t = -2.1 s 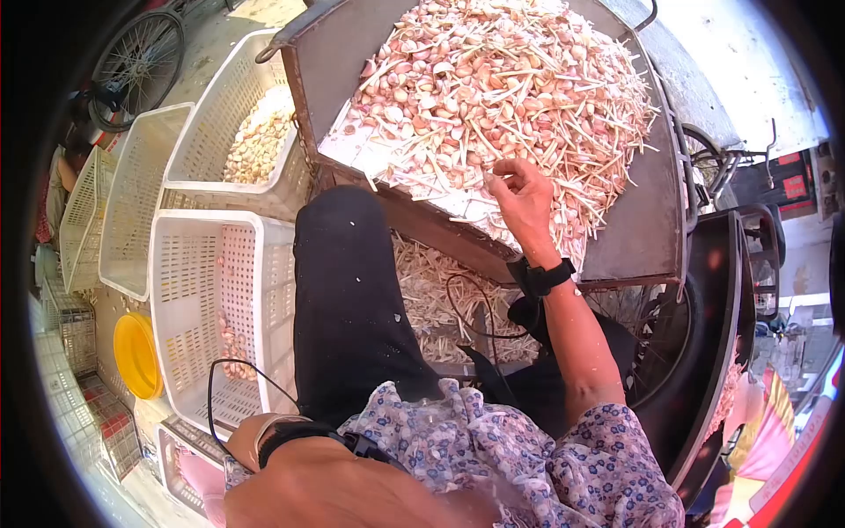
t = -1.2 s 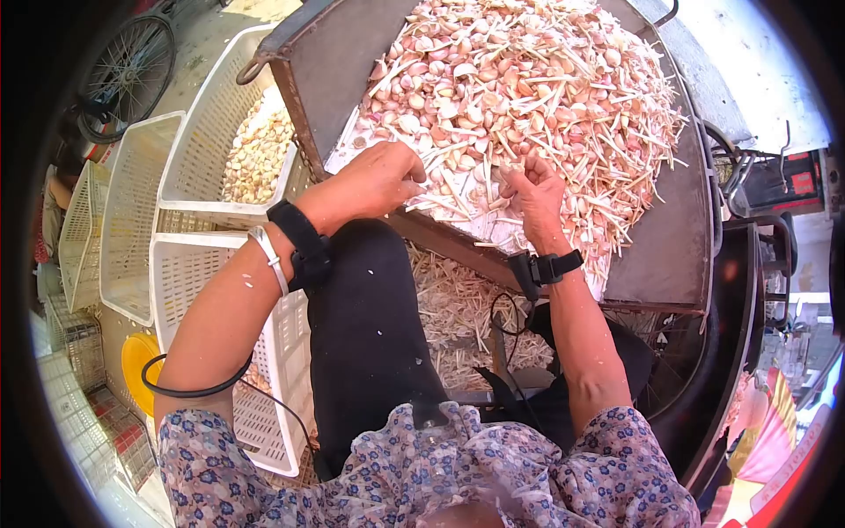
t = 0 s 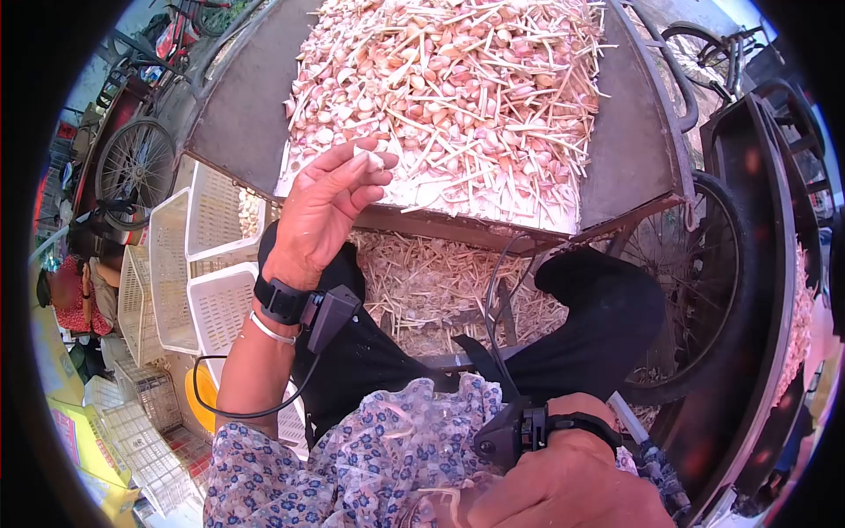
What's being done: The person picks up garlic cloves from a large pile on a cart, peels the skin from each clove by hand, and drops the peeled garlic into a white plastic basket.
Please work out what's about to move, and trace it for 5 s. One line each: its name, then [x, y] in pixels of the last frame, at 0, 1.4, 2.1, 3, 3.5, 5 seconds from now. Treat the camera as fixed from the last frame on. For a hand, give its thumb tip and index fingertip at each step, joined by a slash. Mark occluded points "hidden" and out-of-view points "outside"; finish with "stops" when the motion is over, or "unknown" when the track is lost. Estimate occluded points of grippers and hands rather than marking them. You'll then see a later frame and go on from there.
garlic clove: hidden hidden [320, 165] [219, 284] [194, 324] hidden
left hand: [358, 156]/[371, 138] [131, 387]/[129, 388] [232, 266]/[217, 237] outside [193, 338]/[185, 329] [314, 176]/[327, 161]
right hand: outside [374, 150]/[374, 142] [325, 176]/[320, 158] outside [273, 196]/[271, 186] [443, 118]/[428, 97]

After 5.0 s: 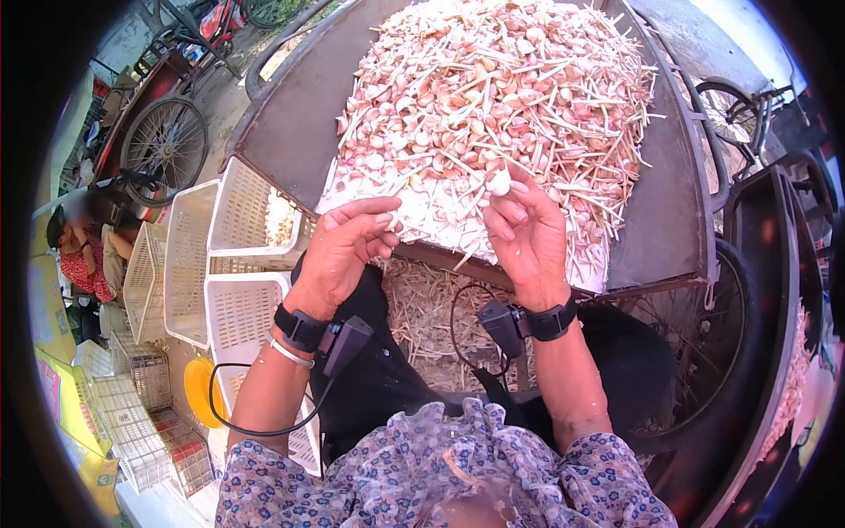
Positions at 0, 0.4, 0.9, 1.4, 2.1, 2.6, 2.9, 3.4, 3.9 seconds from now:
garlic clove: hidden [316, 336] [237, 333] hidden hidden hidden hidden hidden hidden
garlic clove: hidden hidden hidden [420, 177] [374, 382] [236, 413] [189, 418] hidden hidden
left hand: [382, 217]/[395, 202] [303, 336]/[313, 311] [230, 338]/[232, 321] [244, 327]/[245, 322] [353, 401]/[345, 354] outside [186, 423]/[175, 408] [254, 321]/[245, 311] [308, 236]/[309, 210]

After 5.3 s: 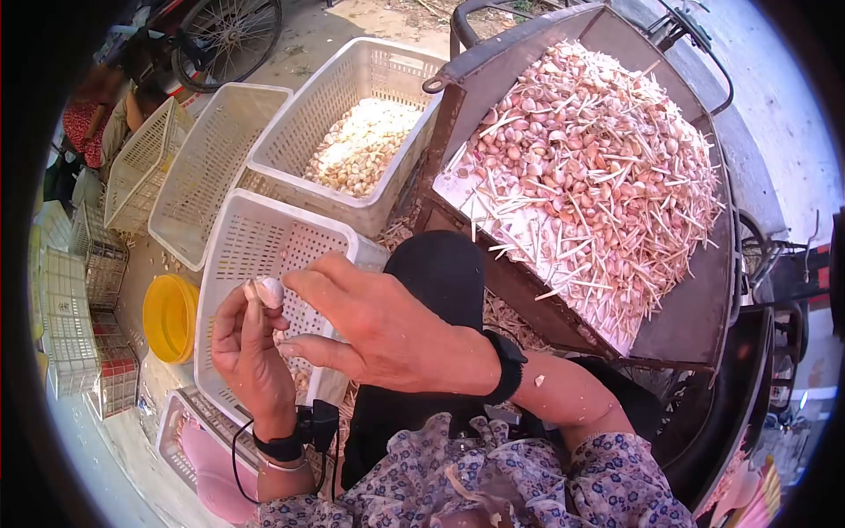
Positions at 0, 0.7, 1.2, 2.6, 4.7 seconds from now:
left hand: [253, 316]/[251, 294] [345, 294]/[336, 286] [366, 288]/[349, 267] [521, 242]/[521, 230] [717, 215]/[717, 203]
right hand: [317, 317]/[319, 272] [535, 175]/[534, 166] outside [520, 161]/[519, 151] [539, 378]/[540, 370]

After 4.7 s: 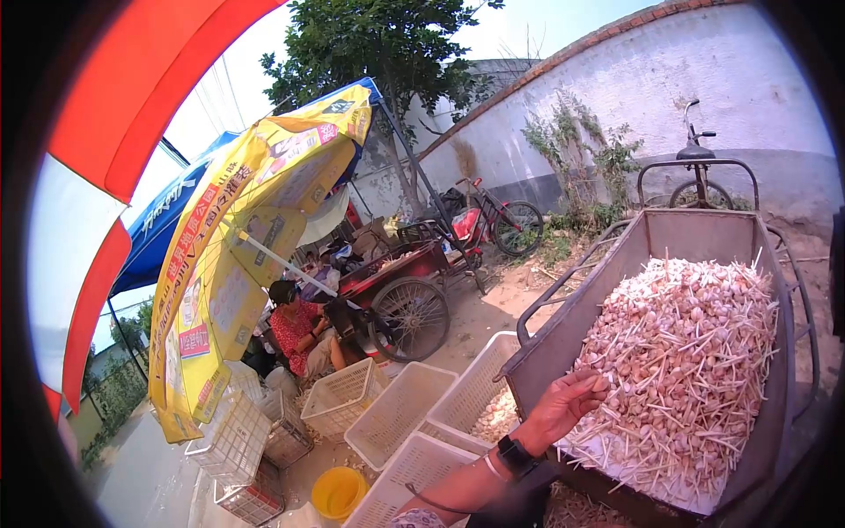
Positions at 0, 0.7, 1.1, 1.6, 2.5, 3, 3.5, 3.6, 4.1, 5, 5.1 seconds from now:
left hand: [588, 382]/[599, 373] [487, 473]/[493, 476] [436, 518]/[455, 522] [431, 519]/[439, 501] [527, 442]/[530, 434] [596, 487]/[597, 479] [577, 480]/[579, 471] [559, 467]/[562, 458] [450, 446]/[458, 441] [389, 522]/[388, 520] [402, 525]/[398, 526]
right hand: outside [611, 527]/[620, 520] outside/[611, 526] outside/[605, 525] [624, 438]/[624, 433] [625, 426]/[633, 417] [628, 420]/[634, 411] [619, 413]/[624, 407] [464, 444]/[468, 434] [404, 512]/[401, 511] [416, 515]/[413, 516]

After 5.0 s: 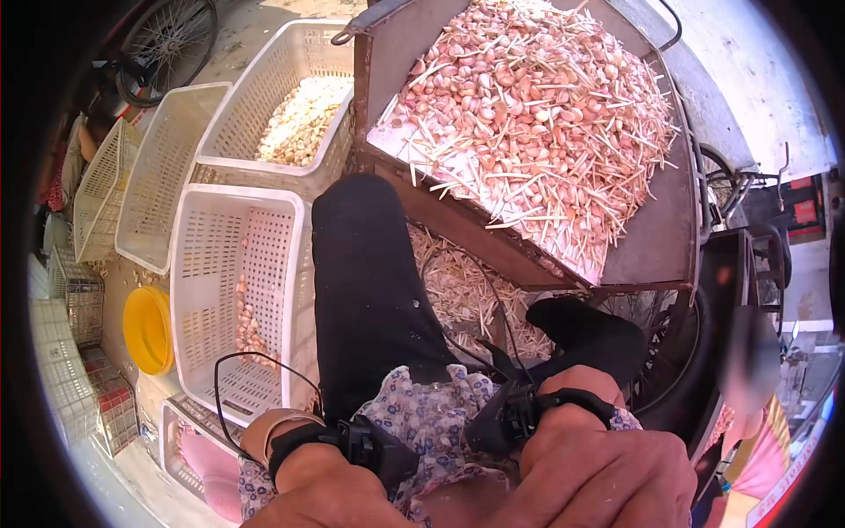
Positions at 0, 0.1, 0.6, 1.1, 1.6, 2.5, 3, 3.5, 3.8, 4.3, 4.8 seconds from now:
garlic clove: hidden hidden hidden hidden hidden [525, 162] [657, 319] hidden hidden hidden hidden
garlic clove: hidden hidden hidden hidden hidden hidden hidden hidden hidden [491, 150] [660, 458]
left hand: outside outside outside [182, 283]/[177, 272] [298, 297]/[286, 294] [287, 279]/[261, 259] [612, 337]/[661, 313] outside outside [256, 239]/[237, 214] [563, 498]/[552, 506]
right hand: outside outside outside [206, 303]/[177, 257] [487, 221]/[489, 208] [523, 168]/[525, 157] [668, 324]/[658, 305] [625, 364]/[592, 330] [502, 164]/[507, 154] [491, 160]/[494, 155] [685, 454]/[709, 440]

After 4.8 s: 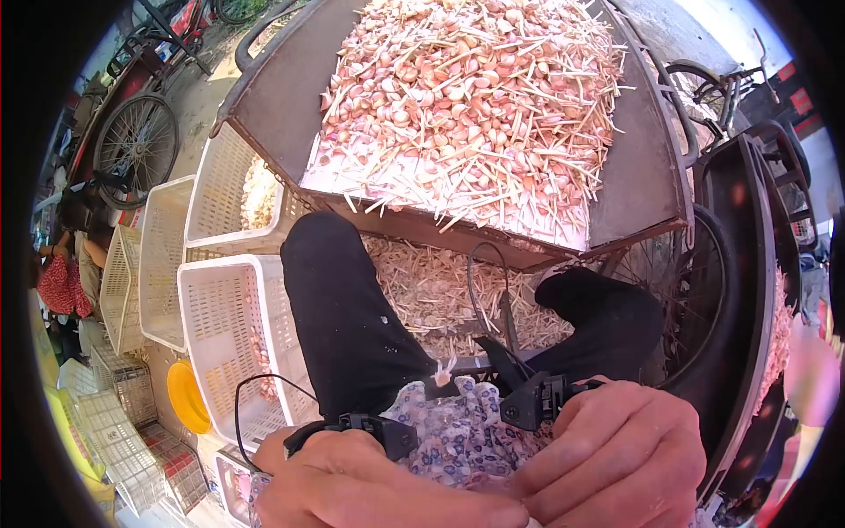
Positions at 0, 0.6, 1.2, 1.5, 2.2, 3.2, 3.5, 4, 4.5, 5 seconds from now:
garlic clove: hidden hidden hidden hidden hidden [523, 171] [543, 161] hidden hidden hidden
left hand: outside outside [244, 280]/[235, 265] [332, 221]/[328, 196] [481, 364]/[486, 345] [450, 299]/[454, 282] [507, 189]/[508, 173] outside outside [233, 302]/[231, 301]
right hand: outside outside [422, 163]/[427, 153] [450, 148]/[449, 137] outside [524, 179]/[531, 169] [542, 164]/[548, 153] [703, 471]/[731, 443] [559, 214]/[568, 205] [547, 230]/[551, 217]

